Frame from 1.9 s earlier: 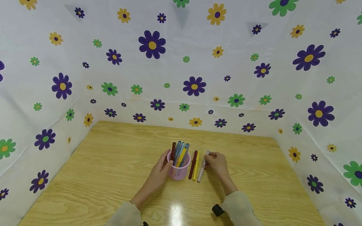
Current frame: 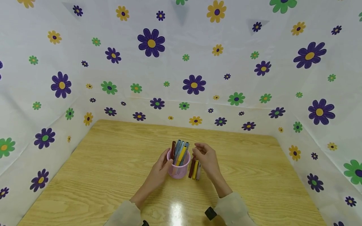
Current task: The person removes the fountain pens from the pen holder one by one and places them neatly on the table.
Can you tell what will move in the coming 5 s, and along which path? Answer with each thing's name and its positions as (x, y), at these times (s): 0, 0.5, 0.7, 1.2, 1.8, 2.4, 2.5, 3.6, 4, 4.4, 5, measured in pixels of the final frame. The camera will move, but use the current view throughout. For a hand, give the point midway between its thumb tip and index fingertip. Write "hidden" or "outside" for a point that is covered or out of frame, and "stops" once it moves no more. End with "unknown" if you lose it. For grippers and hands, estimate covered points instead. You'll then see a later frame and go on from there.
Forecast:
blue fountain pen: (185, 153) (184, 156) (184, 156) (188, 151) (207, 142) (219, 144) (220, 146) (229, 153) (228, 154) (226, 156) (223, 161)
right hand: (195, 145) (185, 146) (184, 147) (190, 142) (213, 133) (224, 133) (226, 133) (234, 139) (232, 141) (229, 144) (224, 149)

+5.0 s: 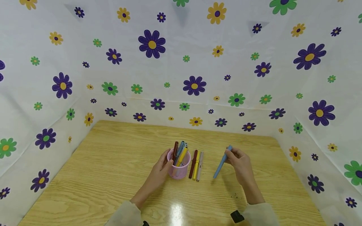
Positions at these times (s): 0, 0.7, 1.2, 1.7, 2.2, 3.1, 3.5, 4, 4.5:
blue fountain pen: (223, 161) (218, 165) (213, 166) (210, 167) (209, 167) (206, 168) stops
right hand: (224, 149) (220, 150) (215, 152) (212, 153) (211, 154) (209, 154) (209, 155) (209, 151) (202, 148)

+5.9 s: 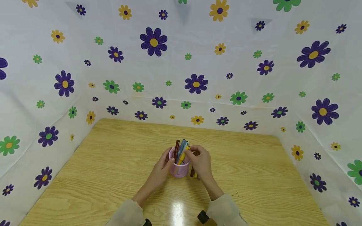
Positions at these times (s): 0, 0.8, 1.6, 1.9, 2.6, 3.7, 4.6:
yellow fountain pen: (183, 156) (200, 145) (222, 148) (227, 152) (232, 159) (221, 165) (217, 166)
right hand: (188, 148) (211, 135) (233, 135) (235, 138) (238, 145) (226, 149) (221, 151)

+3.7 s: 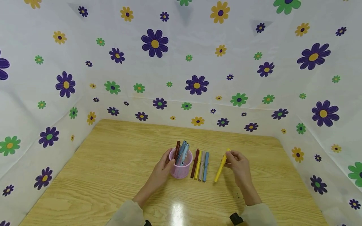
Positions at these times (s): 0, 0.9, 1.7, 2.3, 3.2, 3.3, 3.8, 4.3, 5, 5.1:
yellow fountain pen: (222, 166) (218, 168) (216, 168) (213, 169) (208, 170) stops
right hand: (226, 150) (221, 153) (218, 153) (216, 154) (216, 155) (216, 155) (214, 150) (202, 145) (186, 147) (186, 147)

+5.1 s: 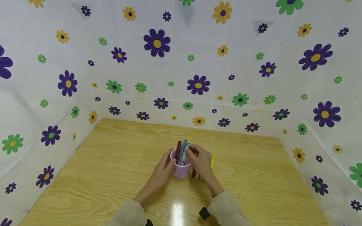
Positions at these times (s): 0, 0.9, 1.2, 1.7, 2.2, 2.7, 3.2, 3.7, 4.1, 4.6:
pale blue fountain pen: (185, 155) (199, 149) (214, 143) (230, 146) (235, 153) (233, 157) (230, 161) (227, 165) (224, 167) (221, 169)
right hand: (187, 147) (207, 139) (223, 135) (238, 136) (241, 141) (237, 144) (232, 148) (229, 151) (227, 154) (224, 155)

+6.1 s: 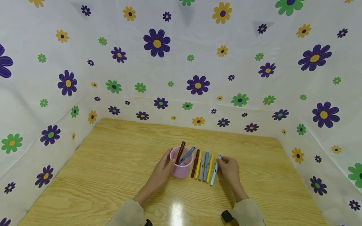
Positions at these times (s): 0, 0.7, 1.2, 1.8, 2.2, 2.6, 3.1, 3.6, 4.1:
blue fountain pen: (187, 155) (187, 155) (187, 155) (187, 155) (187, 155) (186, 156) (190, 156) (205, 147) (224, 146)
right hand: (218, 158) (220, 158) (216, 153) (204, 150) (195, 150) (189, 151) (195, 147) (214, 137) (232, 135)

